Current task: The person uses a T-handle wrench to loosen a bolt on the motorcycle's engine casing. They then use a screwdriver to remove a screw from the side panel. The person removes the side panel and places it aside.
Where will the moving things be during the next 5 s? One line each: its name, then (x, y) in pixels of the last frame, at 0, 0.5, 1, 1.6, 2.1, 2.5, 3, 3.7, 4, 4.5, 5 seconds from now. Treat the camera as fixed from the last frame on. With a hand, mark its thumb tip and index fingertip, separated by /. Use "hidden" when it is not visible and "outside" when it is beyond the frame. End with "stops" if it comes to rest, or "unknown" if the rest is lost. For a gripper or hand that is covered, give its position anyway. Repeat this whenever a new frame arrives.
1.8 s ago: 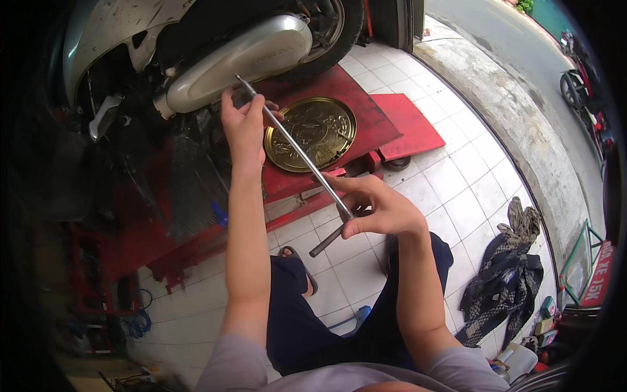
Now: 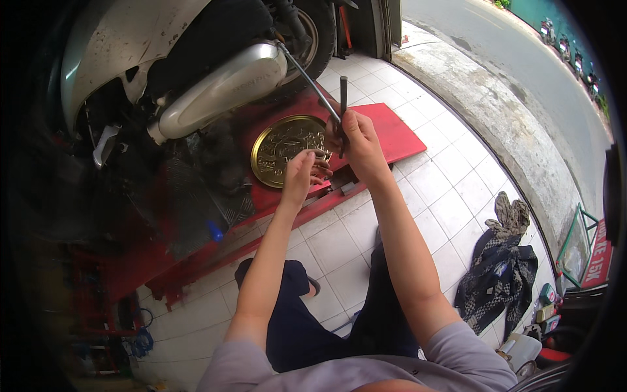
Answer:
silver T-handle wrench: (313, 86) (322, 73) (326, 78) (325, 80) (325, 79) (324, 80) (318, 76) (326, 80) stops
left hand: (312, 152)/(322, 153) (338, 102)/(358, 95) (347, 95)/(361, 93) (333, 87)/(348, 86) (335, 85)/(343, 87) (335, 83)/(344, 85) (338, 80)/(347, 80) stops
right hand: (346, 108)/(330, 130) (388, 86)/(363, 86) (397, 101)/(414, 78) (385, 137)/(389, 91) (376, 174)/(364, 143) (364, 176)/(358, 144) (351, 164)/(349, 116) (352, 170)/(351, 134) (364, 167)/(365, 140) (377, 129)/(376, 114) (373, 130)/(371, 129)

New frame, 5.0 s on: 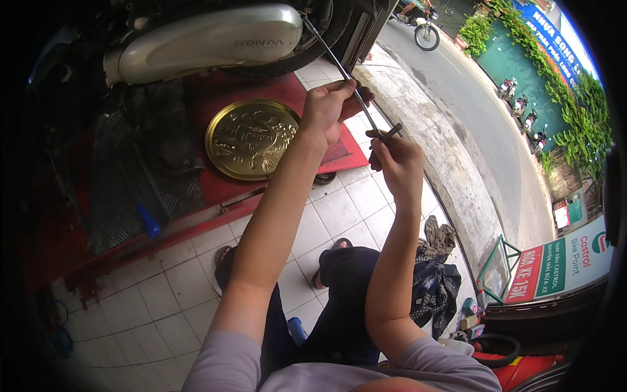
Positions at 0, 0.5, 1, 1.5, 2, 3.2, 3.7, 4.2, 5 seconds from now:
silver T-handle wrench: (346, 76) (344, 74) (351, 71) (346, 69) (345, 70) (351, 71) (354, 72) (354, 70) (370, 89)
left hand: (351, 81)/(359, 83) (350, 78)/(357, 79) (359, 76)/(369, 79) (348, 67)/(359, 74) (350, 68)/(358, 76) (356, 78)/(366, 76) (362, 83)/(373, 84) (362, 75)/(368, 78) (368, 78)/(376, 81)
right hand: (374, 141)/(369, 139) (373, 137)/(367, 139) (390, 141)/(380, 129) (357, 180)/(352, 143) (344, 179)/(343, 154) (380, 127)/(359, 135) (403, 123)/(395, 116) (384, 141)/(394, 103) (396, 130)/(395, 124)

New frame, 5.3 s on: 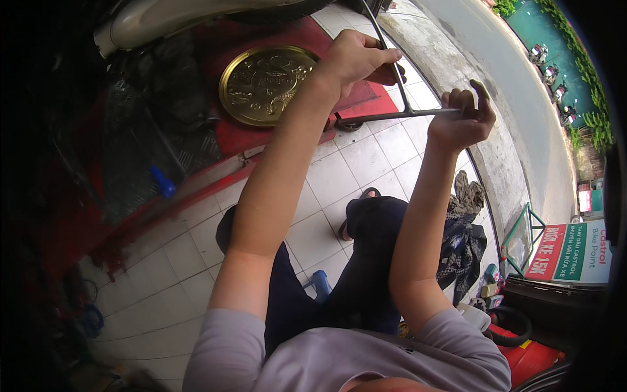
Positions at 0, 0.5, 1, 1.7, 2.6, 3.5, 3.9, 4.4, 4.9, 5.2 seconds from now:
silver T-handle wrench: (387, 51) (253, 90) (258, 94) (258, 94) (258, 94) (250, 93) (247, 93) (248, 94) (247, 99) (247, 99)
left hand: (401, 54)/(397, 59) (262, 98)/(257, 101) (255, 100)/(246, 99) (179, 146)/(166, 147) (180, 147)/(167, 147) (255, 105)/(252, 100) (262, 112)/(261, 105) (281, 114)/(276, 106) (361, 182)/(351, 178) (321, 298)/(314, 289)
right hand: (486, 102)/(470, 82) (342, 94)/(342, 94) (323, 94)/(326, 85) (318, 81)/(322, 77) (315, 107)/(313, 101) (288, 86)/(291, 90) (319, 90)/(320, 86) (316, 96)/(310, 89) (327, 86)/(326, 82) (338, 86)/(339, 83)

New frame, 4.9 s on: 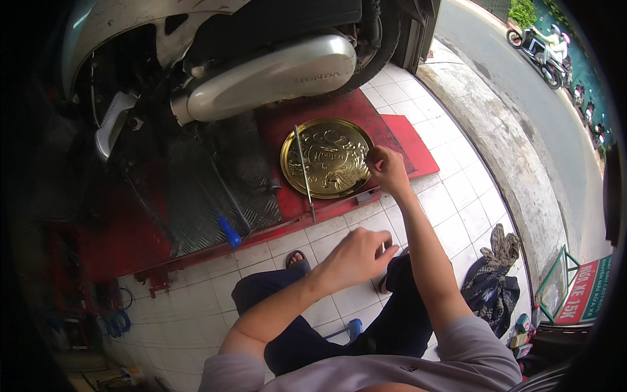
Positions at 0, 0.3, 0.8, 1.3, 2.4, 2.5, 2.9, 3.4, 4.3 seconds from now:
small metal bolt: (370, 162) (379, 161) (395, 143) (395, 148) (253, 129) (249, 132) (238, 137) (248, 142) (210, 140)
blue plastic stool: (350, 330) (354, 327) (344, 321) (328, 314) stops
left hand: (393, 250)/(386, 246) (355, 344)/(349, 334) (363, 335)/(350, 335) (370, 281)/(361, 278) (254, 139)/(252, 134) (249, 140)/(250, 136) (241, 143)/(241, 140) (248, 147)/(247, 145) (211, 146)/(212, 141)
right hand: (370, 162)/(370, 158) (379, 163)/(380, 160) (397, 152)/(397, 148) (395, 150)/(395, 147) (277, 68)/(282, 43) (308, 47)/(284, 36) (322, 43)/(286, 39) (315, 46)/(282, 40) (322, 34)/(288, 30)

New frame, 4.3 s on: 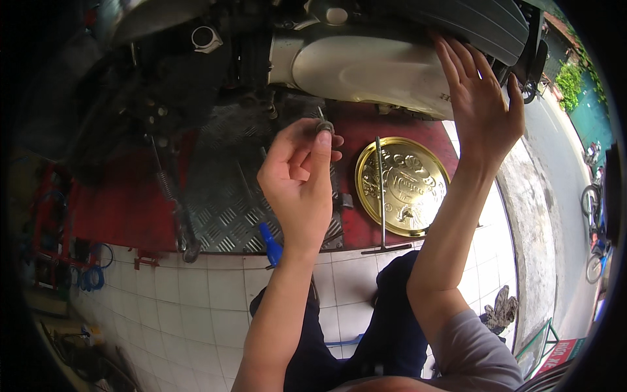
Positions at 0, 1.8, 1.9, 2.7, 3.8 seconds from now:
left hand: (326, 131)/(324, 123) outside outside outside outside/(305, 2)

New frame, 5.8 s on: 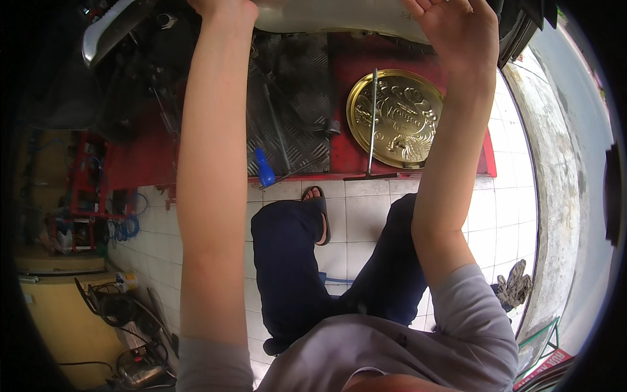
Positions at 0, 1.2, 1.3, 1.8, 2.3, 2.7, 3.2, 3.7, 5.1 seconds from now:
dark steel T-handle wrench: (277, 127) (267, 137) (267, 134) (273, 151) (253, 92) (296, 34) (304, 0) outside (133, 72)
left hand: outside (291, 154)/(281, 156) (292, 152)/(291, 150) (278, 141)/(275, 148) (307, 211)/(289, 190) (332, 185)/(318, 153) (304, 130)/(320, 107) (281, 107)/(320, 101) (263, 173)/(227, 152)
right hand: outside (333, 130)/(334, 119) (330, 153)/(320, 137) (301, 200)/(289, 162) (301, 224)/(301, 195) (333, 185)/(344, 145) (350, 158)/(357, 58) (433, 153)/(463, 36) (217, 40)/(163, 51)

